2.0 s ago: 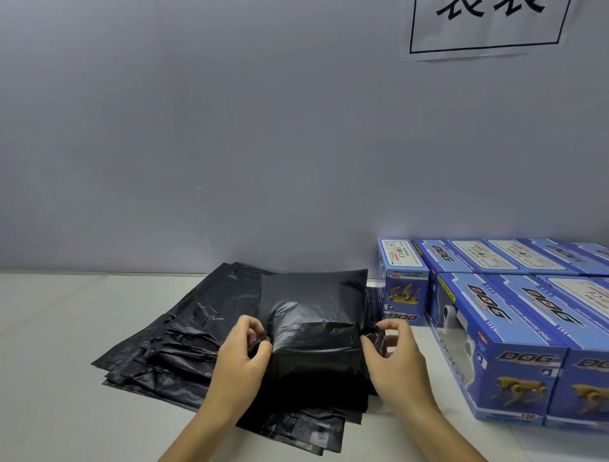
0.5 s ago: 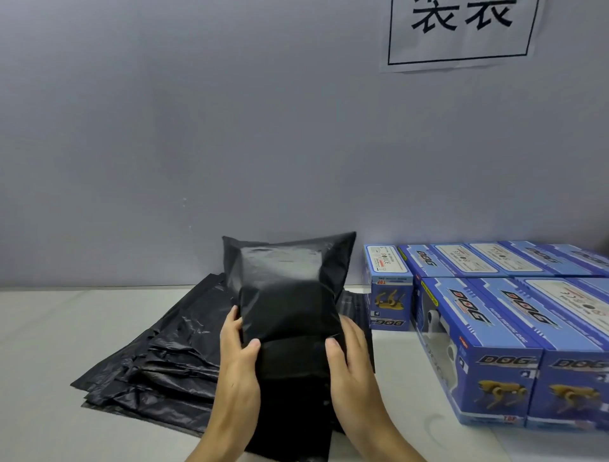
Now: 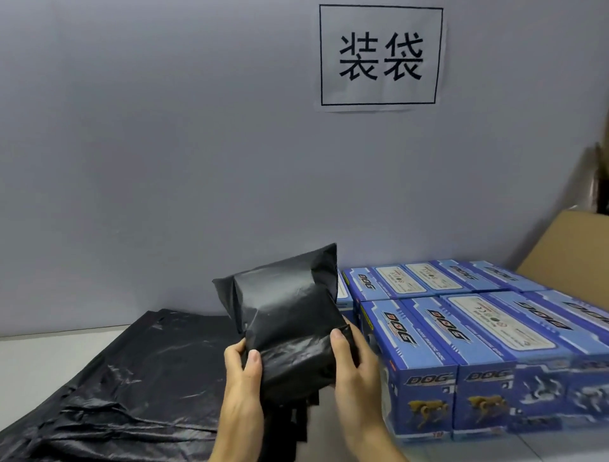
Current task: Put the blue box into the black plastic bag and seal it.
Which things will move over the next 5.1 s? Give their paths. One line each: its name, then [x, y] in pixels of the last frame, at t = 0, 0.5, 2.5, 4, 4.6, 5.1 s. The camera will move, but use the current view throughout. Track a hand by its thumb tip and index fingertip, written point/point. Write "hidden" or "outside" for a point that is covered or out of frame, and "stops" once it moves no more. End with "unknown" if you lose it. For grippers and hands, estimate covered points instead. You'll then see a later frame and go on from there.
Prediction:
blue toy dog box: [409, 370] [409, 370] hidden [231, 358] [317, 322] [332, 324]
black plastic bag: [147, 376] [147, 376] [147, 376] [147, 376] [147, 376] [179, 373]

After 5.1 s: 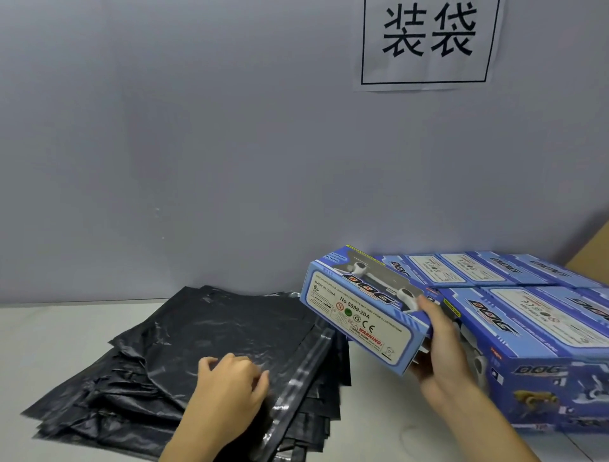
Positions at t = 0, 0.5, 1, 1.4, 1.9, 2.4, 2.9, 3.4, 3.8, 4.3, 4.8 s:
blue toy dog box: [369, 308] [344, 324] [350, 345] [344, 389] [335, 371] [332, 349] [317, 361] [315, 365] [320, 349] [319, 356] [316, 363]
black plastic bag: [228, 341] [213, 340] [209, 336] [205, 329] [212, 326] [211, 326] [206, 336] [210, 337] [209, 332] [214, 334] [221, 330]
left hand: [267, 363]/[246, 393] [267, 377]/[268, 365] [244, 350]/[247, 357] [252, 343]/[248, 357] [257, 343]/[253, 355] [255, 341]/[259, 340] [253, 335]/[262, 338] [277, 352]/[283, 320] [283, 357]/[273, 309] [268, 335]/[276, 310] [280, 347]/[291, 325]
right hand: [415, 298]/[403, 299] [389, 305]/[378, 308] [391, 310]/[371, 328] [372, 337]/[364, 373] [369, 321]/[360, 334] [369, 315]/[381, 307] [350, 328]/[364, 330] [339, 336]/[354, 334] [352, 326]/[365, 326] [343, 332]/[354, 331] [338, 336]/[352, 332]

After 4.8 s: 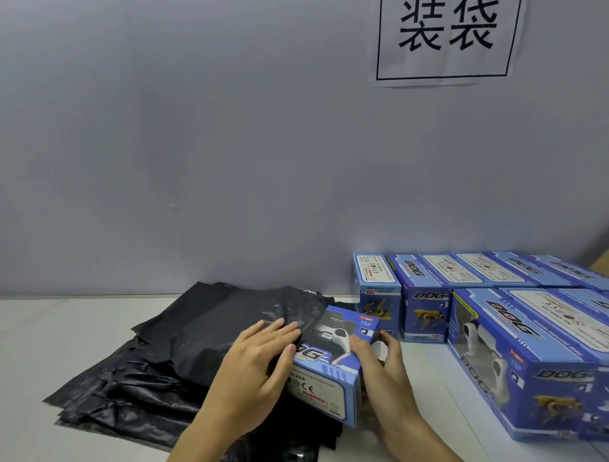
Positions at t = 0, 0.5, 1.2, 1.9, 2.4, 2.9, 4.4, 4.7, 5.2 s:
blue toy dog box: [328, 360] [326, 353] [332, 358] [302, 370] [310, 365] [312, 377] hidden hidden hidden
black plastic bag: [233, 326] [250, 310] [256, 315] [241, 310] [266, 317] [296, 331] [331, 355] [309, 346] [295, 362]
left hand: [294, 344]/[304, 321] [269, 327]/[275, 314] [277, 327]/[277, 307] [236, 306]/[251, 313] [258, 314]/[283, 323] [276, 319]/[302, 332] [325, 390]/[314, 369] [287, 367]/[287, 341] [242, 327]/[249, 316]
right hand: [352, 334]/[365, 330] [346, 337]/[365, 328] [346, 334]/[369, 327] [315, 361]/[326, 342] [320, 356]/[338, 336] [321, 362]/[341, 347] [366, 381]/[367, 367] [340, 356]/[345, 358] [385, 382]/[350, 391]

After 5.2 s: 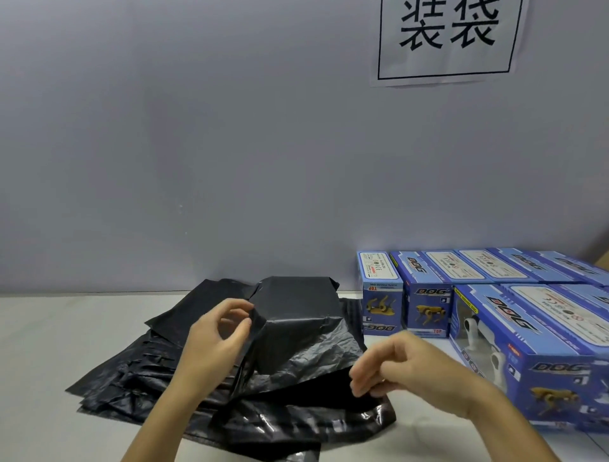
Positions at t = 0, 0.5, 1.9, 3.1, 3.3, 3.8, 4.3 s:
black plastic bag: [300, 354] [300, 357] [298, 327] [295, 344] [297, 343] [298, 348] [303, 345]
left hand: [249, 322]/[256, 311] [236, 371]/[259, 383] [231, 328]/[240, 315] [239, 332]/[248, 329] [240, 326]/[251, 332] [244, 326]/[246, 354] [263, 346]/[252, 347]
right hand: [385, 374]/[351, 382] [395, 371]/[361, 379] [375, 336]/[362, 332] [350, 355]/[343, 349] [354, 339]/[347, 343] [353, 339]/[347, 347] [351, 346]/[357, 347]

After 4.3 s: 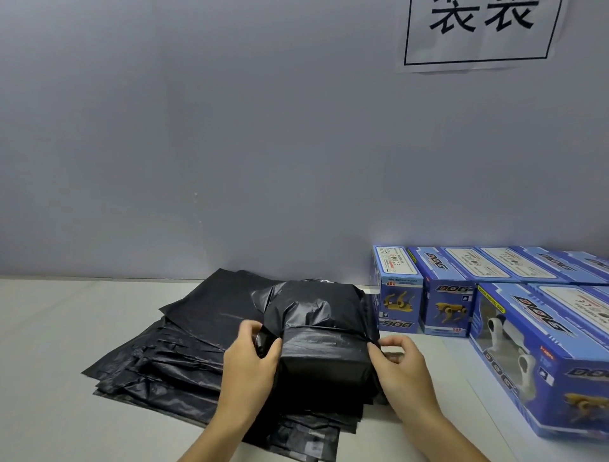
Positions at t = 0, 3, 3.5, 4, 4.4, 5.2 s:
blue toy dog box: [540, 358] [540, 358] [540, 358] [532, 357] [525, 356] [407, 363]

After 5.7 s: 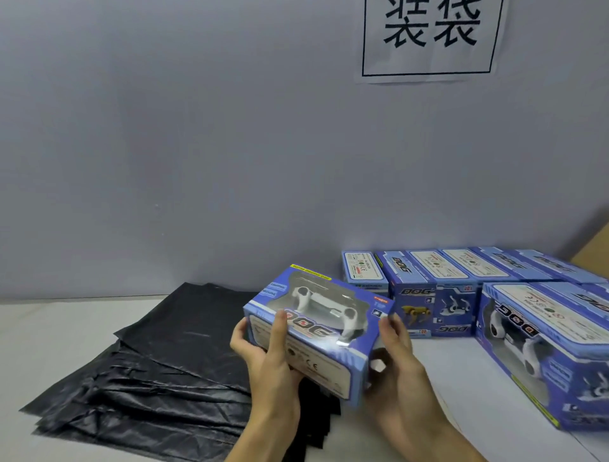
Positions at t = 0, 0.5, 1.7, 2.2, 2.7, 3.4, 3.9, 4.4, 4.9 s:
blue toy dog box: [319, 331] [403, 304] [393, 329] [392, 329] [344, 345] [357, 373] [355, 371] [359, 350] [346, 360]
black plastic bag: [195, 333] [195, 333] [210, 348] [209, 340] [195, 338] [195, 347] [204, 341] stops
left hand: [278, 310]/[255, 310] [292, 355]/[280, 330] [273, 366]/[295, 356] [245, 362]/[267, 334] [265, 346]/[272, 346] [278, 348]/[278, 303] [271, 325]/[275, 317] [278, 327]/[283, 322] [271, 320]/[277, 315]
right hand: [374, 323]/[365, 306] [465, 290]/[435, 287] [453, 299]/[436, 318] [451, 300]/[429, 318] [401, 322]/[365, 330] [395, 328]/[375, 363] [397, 325]/[375, 357] [410, 316]/[382, 328] [394, 320]/[374, 333]

